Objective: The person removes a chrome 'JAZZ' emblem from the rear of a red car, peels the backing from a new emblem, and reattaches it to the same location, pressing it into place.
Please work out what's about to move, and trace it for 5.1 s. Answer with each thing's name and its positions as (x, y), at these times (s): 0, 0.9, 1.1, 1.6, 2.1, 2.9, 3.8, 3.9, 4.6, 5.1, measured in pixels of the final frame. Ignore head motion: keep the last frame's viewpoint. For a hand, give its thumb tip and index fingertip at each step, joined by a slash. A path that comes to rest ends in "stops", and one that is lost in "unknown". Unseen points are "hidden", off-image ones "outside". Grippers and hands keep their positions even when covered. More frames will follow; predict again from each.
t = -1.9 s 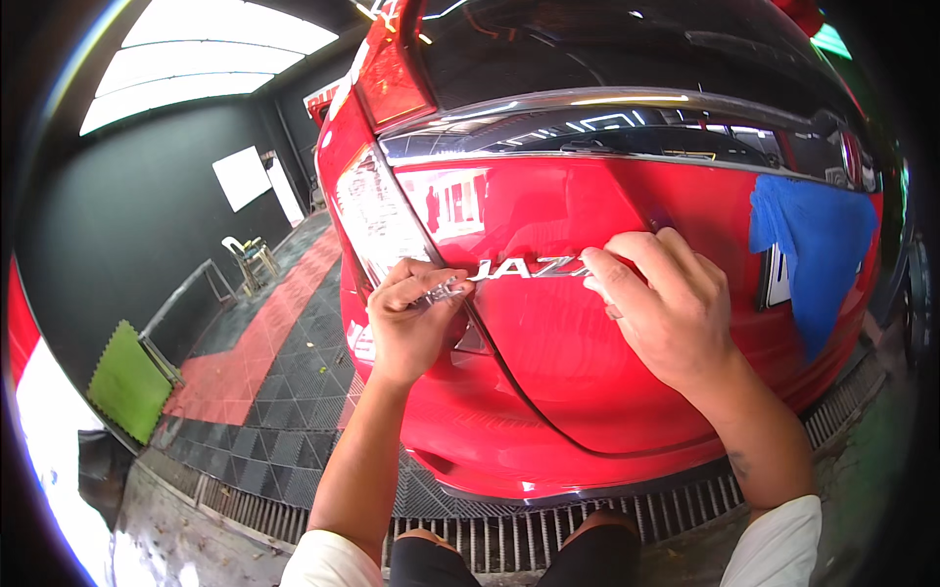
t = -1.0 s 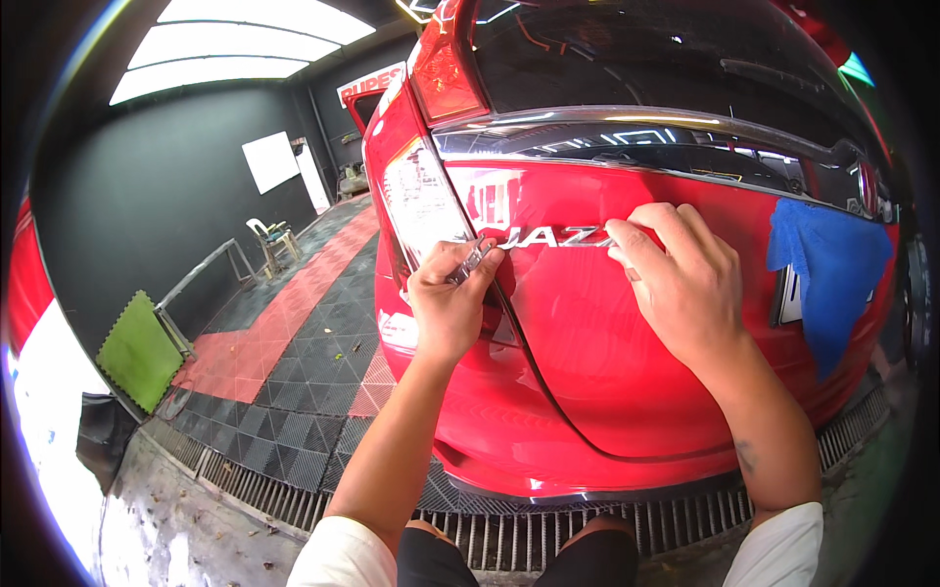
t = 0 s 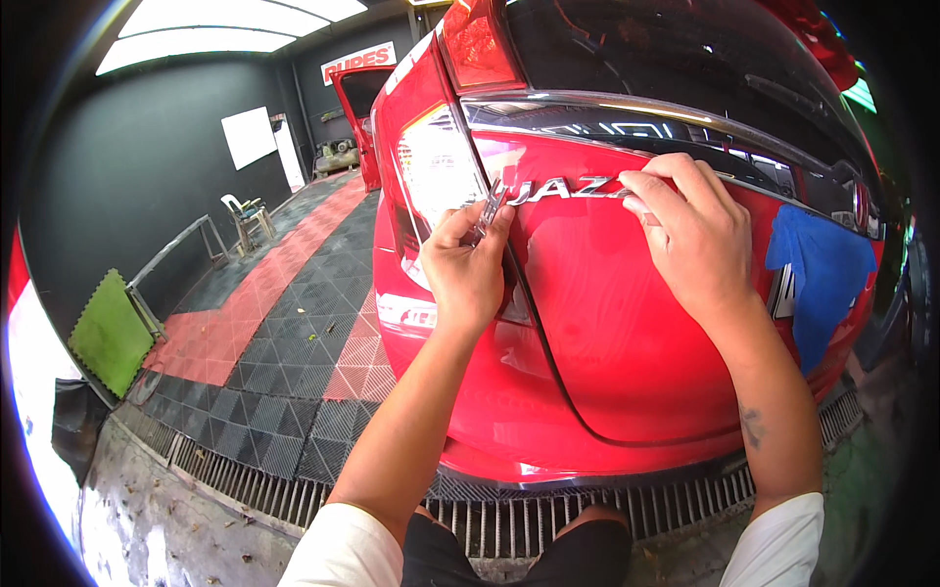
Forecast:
chrome JAZZ emblem: (568, 188) (586, 194) (587, 196) (588, 199) (583, 198) (583, 200) (574, 202) (574, 200) (579, 197) (582, 198)
chrome i-VTEC badge: (486, 214) (503, 219) (504, 220) (505, 220) (486, 207) (580, 325) (573, 307) (570, 304) (558, 283) (567, 282)
left hand: (504, 211)/(497, 202) (517, 218)/(507, 203) (515, 218)/(506, 202) (521, 218)/(505, 208) (511, 205)/(502, 210) (559, 303)/(570, 250) (556, 293)/(538, 230) (555, 291)/(536, 229) (540, 270)/(518, 203) (538, 274)/(523, 202)
right hand: (637, 203)/(633, 181) (651, 212)/(646, 189) (650, 213)/(647, 189) (651, 217)/(649, 195) (630, 214)/(640, 188) (633, 215)/(642, 199) (627, 219)/(637, 199) (626, 218)/(636, 198) (628, 215)/(636, 197) (648, 221)/(637, 195)

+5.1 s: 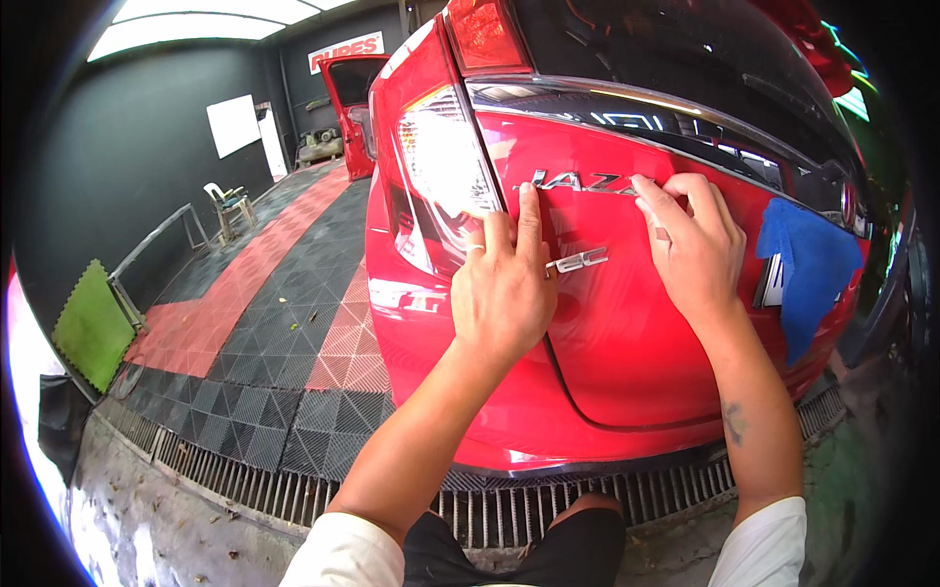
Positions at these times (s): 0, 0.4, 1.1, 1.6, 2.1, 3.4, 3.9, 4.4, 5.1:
left hand: (535, 256)/(523, 183) (530, 270)/(518, 185) (526, 270)/(522, 183) (529, 269)/(520, 184) (537, 270)/(519, 187) (523, 270)/(517, 181) (521, 274)/(517, 188) (522, 274)/(520, 190) (536, 283)/(518, 192)
right hand: (646, 207)/(637, 180) (650, 223)/(641, 184) (646, 210)/(655, 185) (642, 207)/(651, 185) (640, 209)/(650, 188) (635, 211)/(645, 187) (636, 214)/(645, 193) (638, 219)/(647, 199) (640, 222)/(639, 200)

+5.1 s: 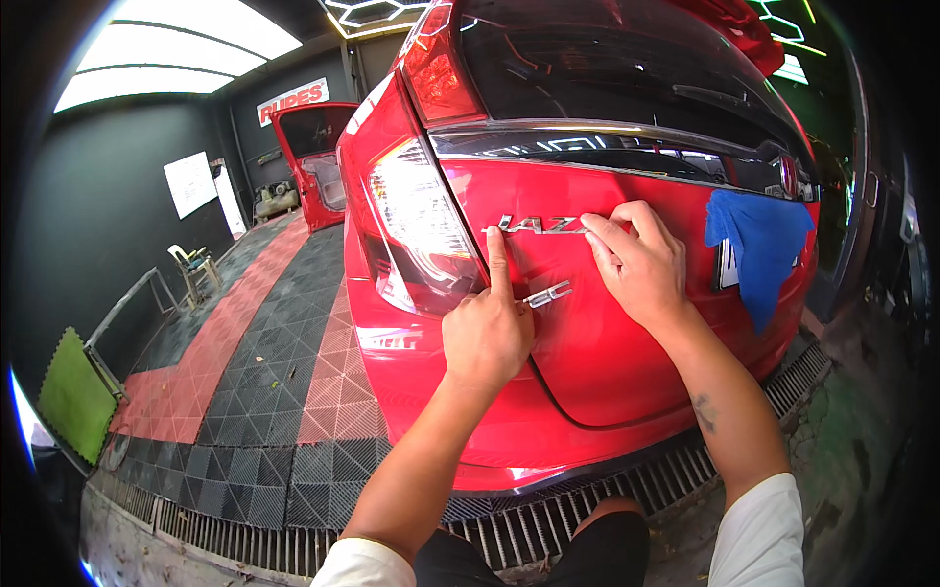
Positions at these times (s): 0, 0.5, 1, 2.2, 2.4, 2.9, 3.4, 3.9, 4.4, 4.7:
chrome i-VTEC badge: (533, 299) (531, 299) (529, 300) (546, 300) (541, 425) (530, 324) (535, 300) (541, 296) (543, 291) (565, 284)
left hand: (510, 308)/(483, 229) (507, 307)/(477, 229) (506, 310)/(476, 231) (523, 316)/(484, 237) (534, 407)/(527, 358) (499, 319)/(524, 259) (508, 291)/(518, 224) (508, 291)/(520, 223) (522, 295)/(521, 225) (530, 296)/(528, 223)
right hand: (594, 238)/(591, 220) (588, 238)/(586, 218) (589, 236)/(587, 218) (586, 261)/(541, 224) (581, 259)/(539, 226) (595, 247)/(538, 222) (621, 244)/(587, 213) (594, 239)/(598, 215) (634, 244)/(649, 199) (599, 472)/(605, 458)

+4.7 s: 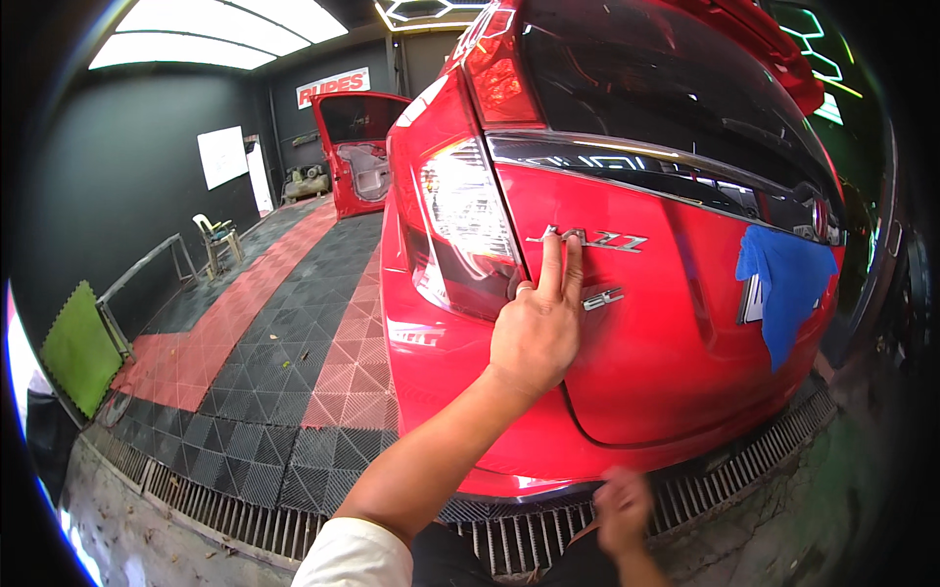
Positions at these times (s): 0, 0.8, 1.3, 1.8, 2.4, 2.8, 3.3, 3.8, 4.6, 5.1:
chrome JAZZ emblem: (590, 239) (579, 240) (577, 241) (574, 243) (569, 240) (564, 239) (565, 238) (556, 237) stops
chrome i-VTEC badge: (590, 302) (587, 306) (586, 305) (585, 304) (579, 304) (576, 303) (576, 302) (564, 299) (557, 296) (566, 299)
small metal blade: hidden (518, 585) outside outside outside outside hidden hidden hidden hidden
left hand: (555, 310)/(561, 238) (555, 313)/(555, 240) (551, 310)/(553, 241) (552, 306)/(548, 244) (544, 308)/(545, 241) (542, 308)/(544, 239) (546, 307)/(547, 239) (531, 307)/(540, 236) (525, 309)/(535, 240) (541, 304)/(540, 240)
right hand: (599, 490)/(606, 476) (507, 585)/(509, 584) outside/(505, 586) outside outside (489, 586)/(489, 586) (493, 580)/(489, 580) (491, 575)/(492, 577) (492, 582)/(486, 576) (496, 580)/(492, 577)

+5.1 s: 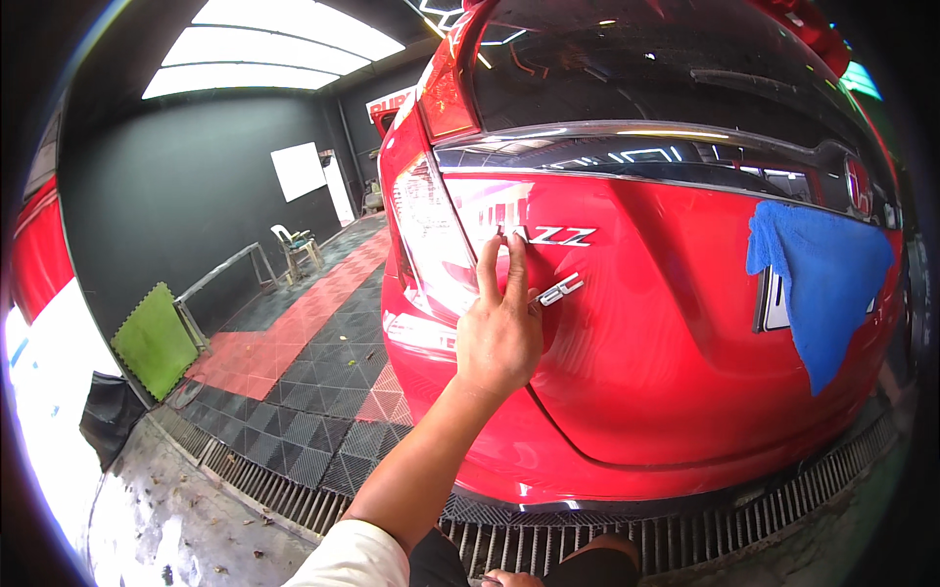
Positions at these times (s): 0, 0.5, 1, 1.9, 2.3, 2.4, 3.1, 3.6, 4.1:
chrome i-VTEC badge: (548, 296) (549, 297) (557, 294) (560, 300) (554, 320) (551, 321) (501, 312) (479, 317) (476, 316)
small metal blade: hidden hidden hidden hidden hidden hidden (628, 236) (608, 236) (597, 241)
left hand: (524, 302)/(511, 236) (526, 302)/(517, 238) (534, 296)/(523, 235) (533, 317)/(538, 247) (527, 327)/(535, 311) (517, 330)/(523, 317) (463, 319)/(483, 315) (451, 315)/(460, 314) (438, 313)/(457, 314)
right hand: (479, 580)/(482, 577) (658, 383)/(668, 371) (602, 258)/(609, 225) (599, 250)/(598, 225) (604, 254)/(591, 231) (598, 253)/(586, 229) (597, 241)/(603, 221) (586, 243)/(595, 224) (593, 244)/(594, 230)

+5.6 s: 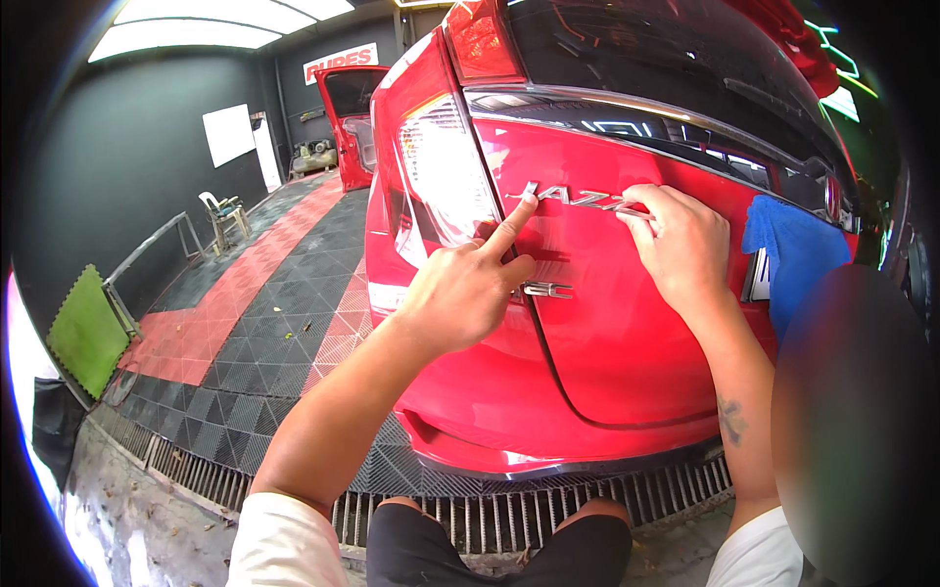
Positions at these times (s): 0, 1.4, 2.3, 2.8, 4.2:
chrome JAZZ emblem: (573, 197) (485, 476) (459, 470) (444, 502) (429, 504)
chrome i-VTEC badge: (533, 289) (438, 480) (412, 455) (413, 471) (402, 468)
small metal blade: (632, 211) hidden hidden (486, 466) (666, 446)
left hand: (494, 288)/(509, 277) (461, 473)/(466, 467) (425, 454)/(453, 433) (428, 472)/(464, 462) (411, 469)/(445, 463)
right hand: (628, 212)/(634, 199) (500, 498)/(515, 496) (463, 502)/(484, 494) (487, 480)/(479, 465) (721, 471)/(702, 382)

